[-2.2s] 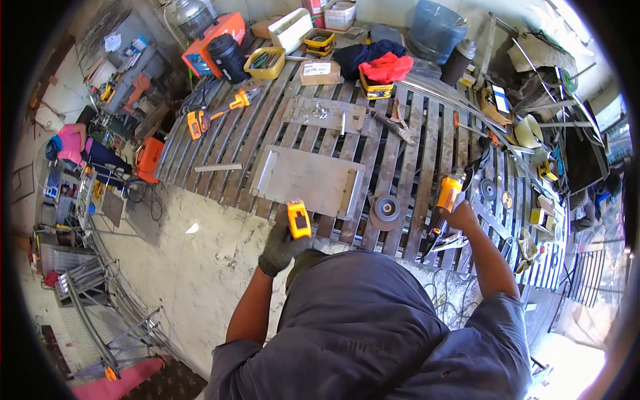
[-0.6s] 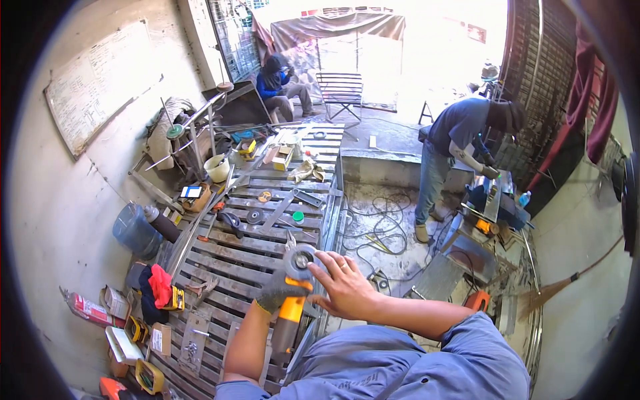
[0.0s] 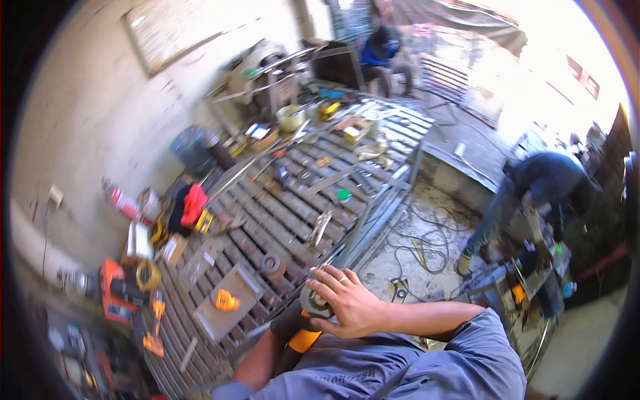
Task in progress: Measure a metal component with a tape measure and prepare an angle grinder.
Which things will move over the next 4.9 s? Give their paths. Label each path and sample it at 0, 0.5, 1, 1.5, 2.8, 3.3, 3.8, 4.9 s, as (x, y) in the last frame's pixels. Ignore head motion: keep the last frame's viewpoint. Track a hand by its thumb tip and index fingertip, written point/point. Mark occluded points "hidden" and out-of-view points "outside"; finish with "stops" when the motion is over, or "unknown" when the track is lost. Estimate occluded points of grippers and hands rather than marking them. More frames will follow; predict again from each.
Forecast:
orange and black angle grinder: (303, 338) (316, 348) (290, 335) (254, 323) (269, 320) (277, 353) (269, 362) (255, 328)
grey flap disc: (317, 299) (337, 304) (312, 290) (280, 284) (258, 256) hidden hidden (257, 230)
brown cutting disc: (273, 274) (273, 274) (273, 274) (273, 274) hidden hidden hidden (270, 259)
metal grinder lock nut: (319, 298) (332, 304) (288, 292) (250, 282) hidden hidden hidden hidden
left hand: (328, 317)/(334, 294) (337, 331)/(337, 312) (306, 321)/(307, 297) (269, 307)/(272, 282) (266, 298)/(253, 289) (261, 336)/(239, 326) (252, 338)/(240, 332) (261, 308)/(247, 293)
right hand: (322, 324)/(306, 295) (349, 318)/(310, 312) (315, 304)/(296, 286) (262, 297)/(261, 290) (236, 253)/(241, 257) (279, 225)/(280, 222) (274, 231)/(264, 228) (289, 263)/(273, 253)

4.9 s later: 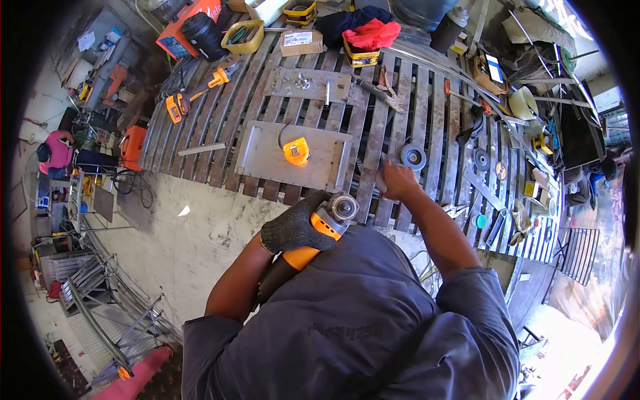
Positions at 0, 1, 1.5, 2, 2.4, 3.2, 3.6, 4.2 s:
orange and black angle grinder: (304, 250) (308, 242) (314, 246) (315, 246) (314, 245) (318, 240) stops
brown cutting disc: (383, 180) (378, 199) (372, 214) (372, 216) (370, 212) (376, 211) stops
left hand: (334, 247)/(337, 203) (340, 240)/(349, 202) (350, 243)/(369, 206) (351, 244)/(371, 204) (350, 243)/(372, 205) (354, 239)/(376, 200) (358, 236)/(378, 200) (353, 239)/(375, 201)
right hand: (386, 194)/(387, 168) (390, 215)/(383, 164) (380, 239)/(370, 186) (378, 244)/(369, 186) (391, 220)/(379, 207) (375, 222)/(388, 207) (373, 228)/(388, 204) (373, 247)/(411, 226)

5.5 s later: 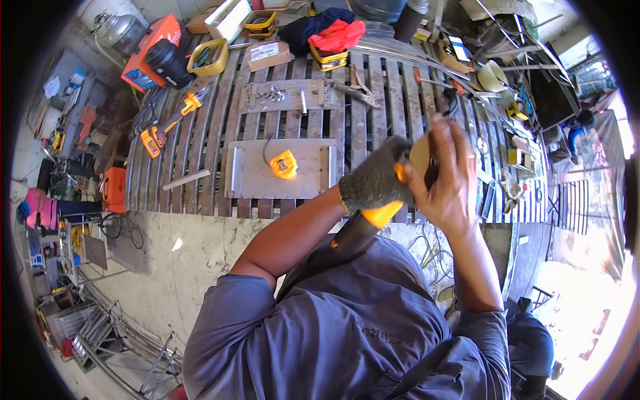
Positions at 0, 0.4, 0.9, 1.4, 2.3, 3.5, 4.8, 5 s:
orange and black angle grinder: (378, 213) (442, 162) (428, 158) (421, 144) (420, 181) hidden hidden hidden
brown cutting disc: (425, 163) (446, 110) (436, 133) (428, 121) hidden hidden hidden hidden
metal grinder lock nut: hidden (449, 111) (438, 133) (430, 120) hidden hidden hidden hidden
left hand: (422, 191)/(419, 153) (448, 160)/(431, 120) (290, 203)/(249, 197) (296, 196)/(252, 190) (287, 254)/(270, 255) (299, 365)/(309, 362) outside outside
right hand: (413, 164)/(439, 122) (423, 184)/(433, 162) (412, 174)/(419, 170) (410, 155)/(421, 155) (373, 189)/(377, 172) (225, 278)/(222, 275) (201, 394)/(198, 389) (208, 399)/(207, 396)

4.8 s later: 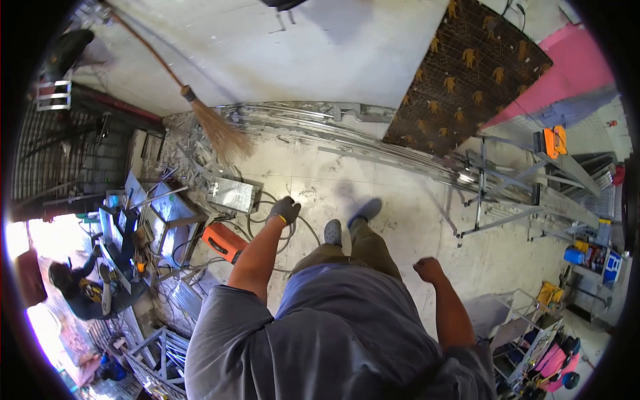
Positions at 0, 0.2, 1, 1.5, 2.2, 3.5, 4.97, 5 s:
left hand: (299, 205)/(292, 204) (322, 176)/(321, 183) (338, 148)/(336, 148) (348, 152)/(347, 152) (353, 152)/(350, 152) (301, 143)/(298, 142) (308, 139)/(304, 136) (304, 136)/(301, 134)
right hand: (412, 265)/(416, 265) (412, 233)/(415, 231) (396, 178)/(410, 168) (392, 187)/(408, 176) (389, 190)/(407, 182) (390, 186)/(407, 179) (389, 178)/(405, 170) (389, 178)/(405, 169)

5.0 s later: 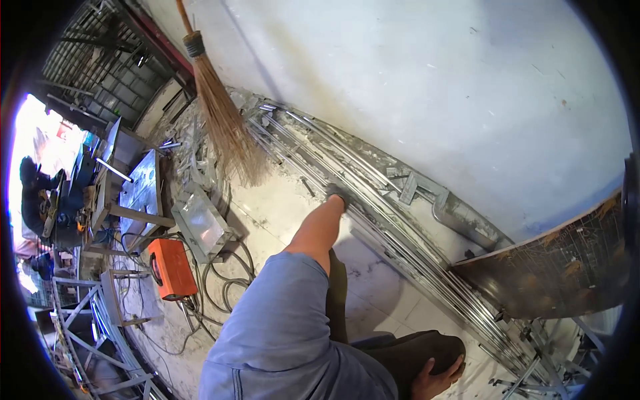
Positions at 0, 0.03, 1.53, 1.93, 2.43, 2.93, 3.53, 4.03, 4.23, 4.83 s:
long thin metal rod: hidden hidden hidden hidden hidden hidden (396, 257) (395, 258) (370, 241) (387, 266)
left hand: (346, 205)/(343, 198) (343, 199)/(340, 191) (438, 302)/(432, 297) (348, 222)/(348, 220) (429, 289)/(429, 289) (322, 202)/(325, 203) (354, 226)/(354, 224) (355, 222)/(351, 220) (307, 188)/(305, 181) (331, 226)/(329, 222)
right hand: (432, 356)/(465, 354) (432, 356)/(465, 354) (425, 351)/(459, 348) (427, 360)/(459, 359) (420, 351)/(454, 347) (424, 356)/(457, 352) (424, 351)/(461, 343) (424, 350)/(459, 341) (425, 353)/(462, 347) (426, 350)/(464, 349)

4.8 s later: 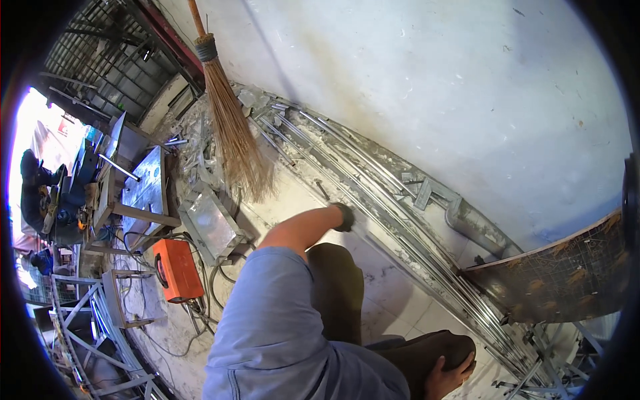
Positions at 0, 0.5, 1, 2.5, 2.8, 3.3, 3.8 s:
long thin metal rod: (400, 270) (377, 263) (387, 258) hidden hidden hidden hidden
left hand: (346, 230)/(343, 226) (330, 238)/(321, 229) (312, 200)/(312, 196) outside outside unknown
right hand: (442, 354)/(476, 351) (443, 356)/(474, 350) (438, 368)/(472, 366) outside outside outside unknown

